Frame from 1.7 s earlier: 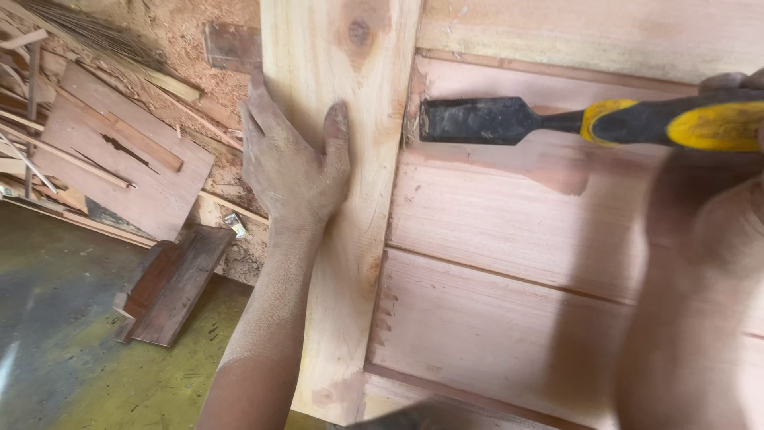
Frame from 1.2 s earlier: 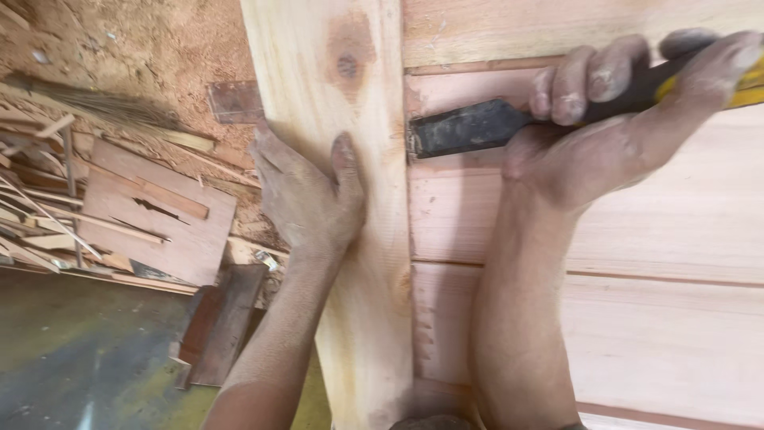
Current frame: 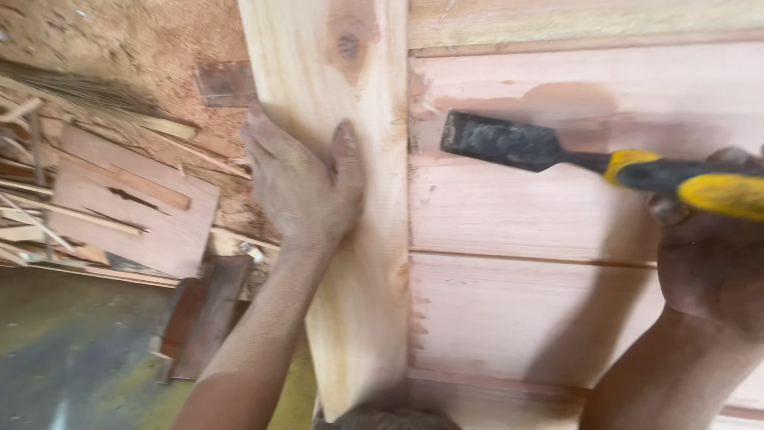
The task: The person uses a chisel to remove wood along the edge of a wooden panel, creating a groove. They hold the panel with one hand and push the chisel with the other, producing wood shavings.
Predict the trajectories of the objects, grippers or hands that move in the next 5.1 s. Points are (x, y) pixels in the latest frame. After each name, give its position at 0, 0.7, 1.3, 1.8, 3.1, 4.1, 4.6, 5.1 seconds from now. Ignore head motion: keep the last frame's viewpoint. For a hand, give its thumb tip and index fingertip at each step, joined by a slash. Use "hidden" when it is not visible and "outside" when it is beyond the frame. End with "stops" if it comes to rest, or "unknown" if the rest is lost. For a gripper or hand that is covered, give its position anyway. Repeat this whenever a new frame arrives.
chisel with black and yellow handle: (593, 162) (571, 126) (553, 132) (563, 133) (591, 180) (556, 199) (410, 249) (393, 231)
left hand: (340, 128)/(249, 112) (343, 120)/(253, 112) (324, 125)/(244, 115) (352, 134)/(287, 106) (141, 7)/(168, 35) (308, 110)/(267, 83) (390, 169)/(338, 88) (390, 182)/(336, 91)
right hand: outside/(729, 189) (640, 136)/(622, 100) (626, 150)/(614, 109) (638, 141)/(625, 99) (639, 228)/(653, 179) (609, 257)/(573, 237) (433, 298)/(426, 255) (409, 278)/(407, 234)

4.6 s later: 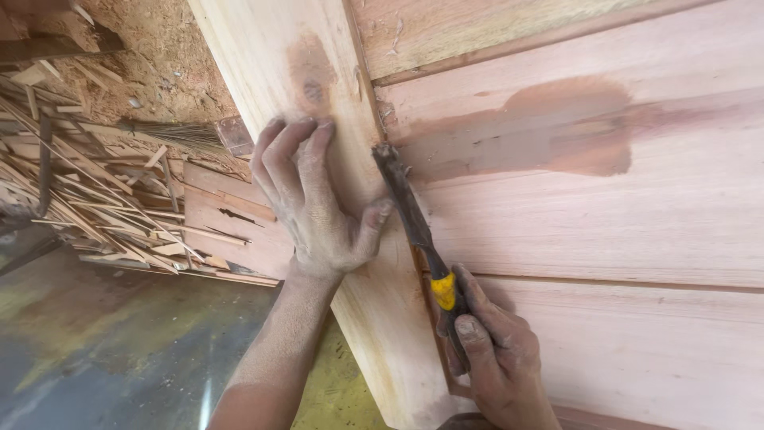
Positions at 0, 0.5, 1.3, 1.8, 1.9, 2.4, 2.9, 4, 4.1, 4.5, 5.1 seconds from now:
chisel with black and yellow handle: (436, 264) (413, 248) (428, 266) (415, 274) (412, 273) (412, 249) (425, 264) (430, 292) (431, 293) (435, 304) (497, 273)
left hand: (384, 195)/(327, 121) (381, 211)/(325, 125) (382, 208)/(322, 128) (384, 205)/(322, 126) (383, 204)/(324, 127) (384, 205)/(322, 126) (393, 211)/(324, 129) (383, 214)/(335, 136) (383, 220)/(333, 136) (390, 222)/(335, 139) (390, 214)/(345, 138)
right hand: (461, 317)/(456, 268) (431, 297)/(432, 249) (457, 325)/(455, 276) (438, 328)/(433, 280) (435, 330)/(431, 281) (436, 307)/(427, 264) (454, 313)/(443, 269) (444, 346)/(451, 294) (445, 351)/(455, 301) (448, 348)/(460, 301) (510, 334)/(526, 279)

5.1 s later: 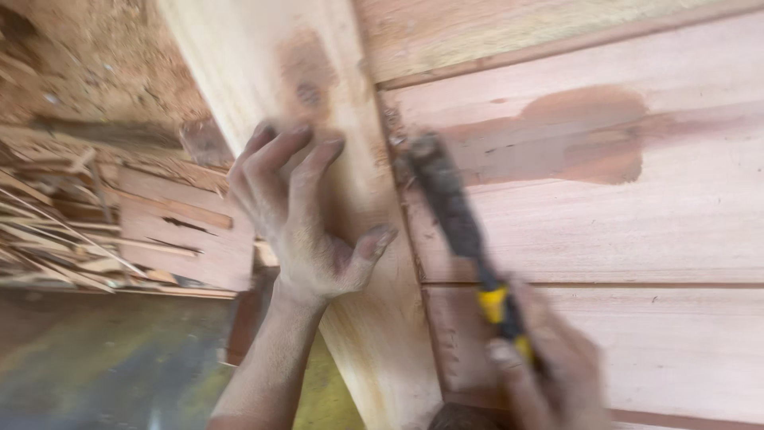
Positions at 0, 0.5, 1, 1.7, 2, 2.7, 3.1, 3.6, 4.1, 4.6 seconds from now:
chisel with black and yellow handle: (487, 277) (657, 185) (696, 174) (654, 126) (676, 114) (677, 151) (666, 188) (649, 243) (614, 267) (535, 319)
left hand: (388, 226)/(334, 144) (405, 268)/(345, 236) (295, 223)/(329, 252) (291, 215)/(320, 245) (367, 271)/(331, 249) (556, 159)/(588, 172) (649, 195)/(659, 133) (406, 186)/(382, 166) (349, 129)/(333, 119) (354, 151)/(359, 137)
right hand: (503, 338)/(516, 282) (747, 249)/(723, 169) (711, 182)/(690, 131) (709, 141)/(693, 92) outside/(758, 92) (719, 162)/(705, 105) (753, 151)/(750, 94) (715, 311)/(727, 256) (653, 338)/(670, 284) (550, 393)/(541, 320)

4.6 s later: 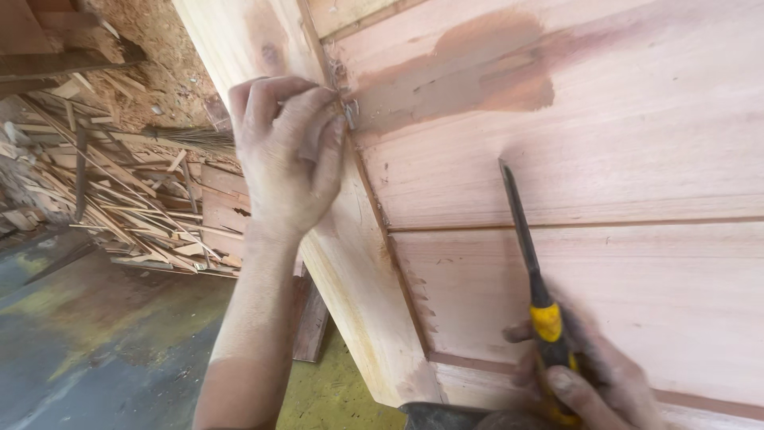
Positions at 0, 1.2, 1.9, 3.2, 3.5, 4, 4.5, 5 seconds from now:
chisel with black and yellow handle: (540, 293) (635, 238) (652, 140) (471, 314) (409, 298) (386, 275) (371, 239) (375, 277)
left hand: (328, 107)/(331, 94) (378, 219)/(353, 178) (382, 221)/(354, 180) (276, 54)/(210, 12) (348, 190)/(315, 128) (355, 207)/(311, 128) (345, 200)/(310, 130) (340, 194)/(313, 135)
right hand: (549, 369)/(548, 295) (722, 297)/(696, 247) (679, 166)/(664, 122) (450, 326)/(445, 297) (406, 306)/(403, 252) (396, 297)/(386, 225) (379, 257)/(377, 188) (372, 291)/(382, 231)

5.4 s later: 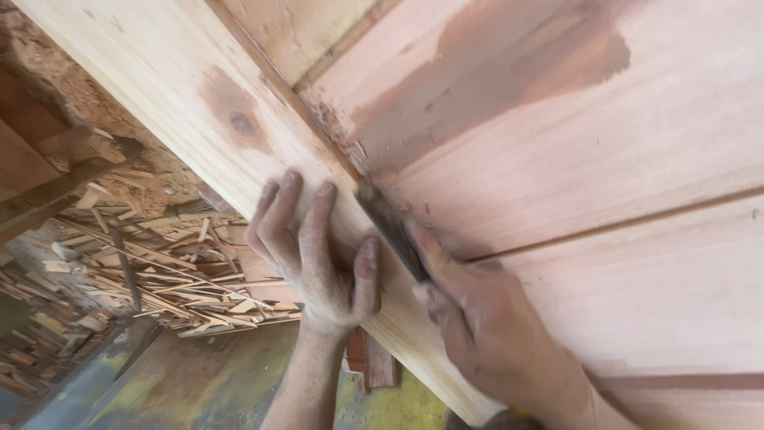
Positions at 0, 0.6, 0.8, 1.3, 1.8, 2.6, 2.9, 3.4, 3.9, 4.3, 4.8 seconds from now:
chisel with black and yellow handle: (423, 277) (562, 388) (500, 361) (487, 352) (475, 344) (471, 349) (467, 343) (536, 347) (620, 274) (619, 232) (598, 337)
left hand: (369, 239)/(325, 188) (415, 258)/(390, 216) (443, 312)/(405, 255) (451, 326)/(394, 256) (451, 334)/(393, 259) (450, 341)/(396, 261) (449, 340)/(395, 260) (459, 330)/(405, 257) (469, 322)/(425, 250) (467, 332)/(427, 252) (458, 319)/(417, 257)
right hand: (431, 300)/(420, 228) (551, 400)/(533, 351) (500, 378)/(486, 319) (493, 371)/(472, 297) (485, 372)/(470, 304) (476, 375)/(460, 308) (473, 363)/(461, 299) (549, 373)/(529, 318) (624, 313)/(590, 264) (634, 250)/(559, 238) (601, 354)/(557, 321)

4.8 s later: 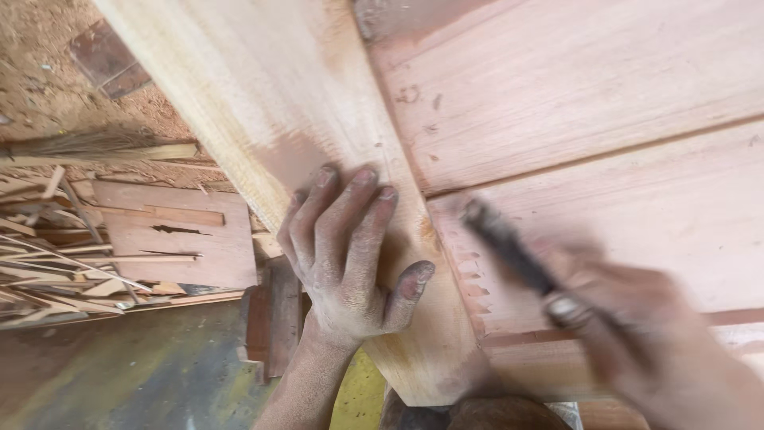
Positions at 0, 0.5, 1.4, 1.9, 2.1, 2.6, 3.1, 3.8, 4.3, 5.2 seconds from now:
chisel with black and yellow handle: (549, 288) (473, 294) (448, 302) (434, 292) (422, 279) (486, 262) (522, 401) (464, 382) (440, 356) (444, 317)
left hand: (428, 261)/(386, 191) (423, 262)/(370, 195) (416, 269)/(365, 197) (411, 270)/(363, 199) (409, 268)/(360, 198) (405, 244)/(377, 188) (432, 307)/(429, 273) (443, 347)/(381, 268) (437, 351)/(381, 271) (416, 329)/(393, 295)
right hand: (549, 305)/(514, 273) (470, 301)/(456, 229) (450, 308)/(432, 243) (442, 309)/(422, 249) (449, 304)/(415, 228) (485, 283)/(476, 222) (519, 418)/(512, 362) (465, 397)/(451, 336) (452, 381)/(433, 309) (453, 347)/(451, 278)

